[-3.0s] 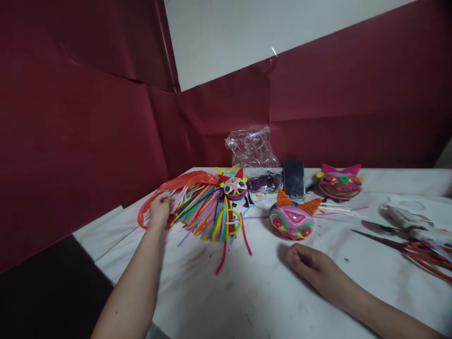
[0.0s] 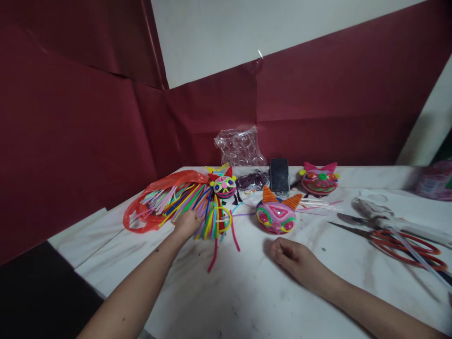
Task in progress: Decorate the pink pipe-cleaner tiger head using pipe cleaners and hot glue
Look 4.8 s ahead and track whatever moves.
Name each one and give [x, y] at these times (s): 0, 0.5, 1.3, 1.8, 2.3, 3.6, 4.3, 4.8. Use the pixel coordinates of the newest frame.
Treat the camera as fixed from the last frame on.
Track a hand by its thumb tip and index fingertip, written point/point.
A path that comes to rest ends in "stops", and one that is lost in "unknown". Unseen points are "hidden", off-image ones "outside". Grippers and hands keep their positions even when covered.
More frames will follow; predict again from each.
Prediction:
light purple pipe cleaner: hidden [184, 198] [249, 239] [239, 245] [237, 246] [235, 242] stops
left hand: [200, 218]/[199, 222] [178, 201]/[182, 199] [271, 248]/[268, 259] [279, 245]/[276, 255] [279, 247]/[274, 257] [276, 242]/[274, 249] [273, 239]/[270, 246] [271, 243]/[272, 251]
right hand: [270, 252]/[281, 261] [270, 252]/[281, 261] [274, 242]/[276, 247] [276, 235]/[275, 236] [277, 235]/[276, 240] [276, 234]/[278, 242] [274, 239]/[274, 240] [282, 245]/[277, 253]

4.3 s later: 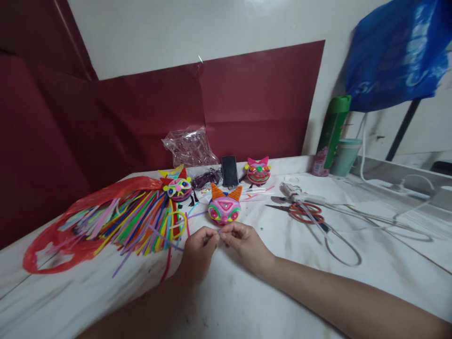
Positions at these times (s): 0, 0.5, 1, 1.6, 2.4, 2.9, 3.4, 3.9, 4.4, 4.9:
light purple pipe cleaner: [182, 249] [185, 248] [181, 243] [187, 240] stops
right hand: [218, 236]/[220, 237] [226, 240]/[224, 249] [220, 236]/[219, 236] [227, 242]/[226, 248] [221, 234]/[223, 238] [227, 240]/[225, 246] [217, 235]/[219, 234] [225, 237]/[226, 243] [218, 235]/[217, 234] [224, 234]/[226, 241]

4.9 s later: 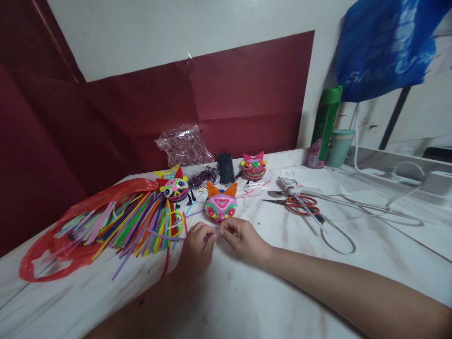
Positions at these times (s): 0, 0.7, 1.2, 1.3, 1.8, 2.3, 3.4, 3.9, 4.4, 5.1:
left hand: [213, 233]/[216, 239] [210, 232]/[211, 238] [215, 237]/[216, 243] [214, 238]/[216, 244] [210, 231]/[212, 238] [214, 235]/[216, 241] [215, 237]/[217, 246] [215, 240]/[217, 249] [210, 236]/[212, 241] [214, 237]/[216, 244]
right hand: [220, 231]/[223, 238] [214, 234]/[216, 236] [222, 234]/[223, 241] [223, 235]/[223, 241] [214, 231]/[215, 233] [222, 232]/[224, 238] [223, 236]/[221, 242] [226, 241]/[222, 245] [216, 235]/[217, 238] [223, 236]/[223, 241]

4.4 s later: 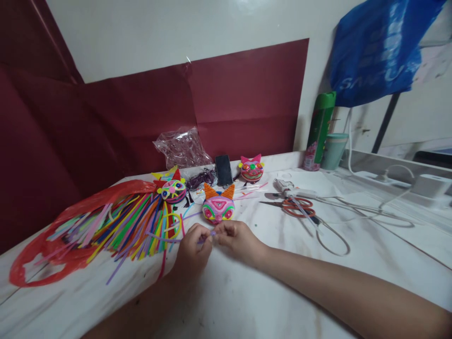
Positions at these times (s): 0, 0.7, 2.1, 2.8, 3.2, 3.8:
right hand: [213, 236]/[214, 240] [220, 238]/[220, 243] [222, 241]/[220, 248] [214, 234]/[217, 240] [221, 238]/[219, 244] [216, 236]/[218, 243]

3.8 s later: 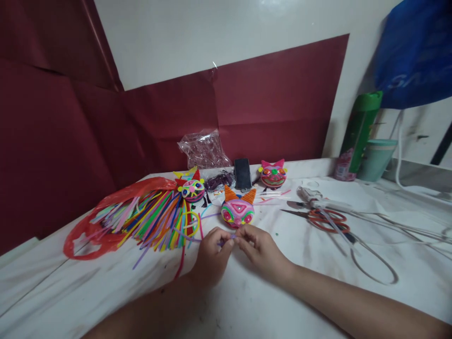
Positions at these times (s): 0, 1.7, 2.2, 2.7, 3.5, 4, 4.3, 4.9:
light purple pipe cleaner: [199, 241] hidden hidden [199, 239] [203, 242] [209, 241] [204, 243] [204, 248]

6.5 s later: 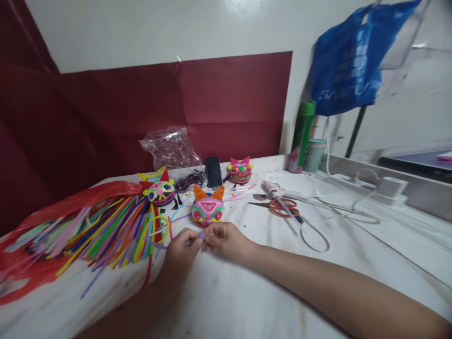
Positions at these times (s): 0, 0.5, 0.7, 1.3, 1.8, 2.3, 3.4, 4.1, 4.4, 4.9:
light purple pipe cleaner: [168, 248] [172, 250] [175, 248] [170, 249] [174, 250] [174, 249] [187, 248] [188, 248] [193, 249] [187, 243]
left hand: [200, 237]/[201, 244] [202, 244]/[203, 248] [204, 247]/[205, 253] [200, 240]/[201, 246] [203, 248]/[204, 254] [202, 246]/[203, 253] [201, 241]/[202, 246] [202, 240]/[203, 246] [203, 245]/[204, 253] [200, 239]/[201, 246]
right hand: [200, 239]/[205, 242] [210, 241]/[210, 248] [214, 246]/[211, 250] [201, 239]/[206, 244] [215, 247]/[213, 254] [212, 246]/[212, 251] [208, 239]/[209, 246] [207, 239]/[209, 244] [212, 245]/[209, 249] [200, 239]/[204, 241]

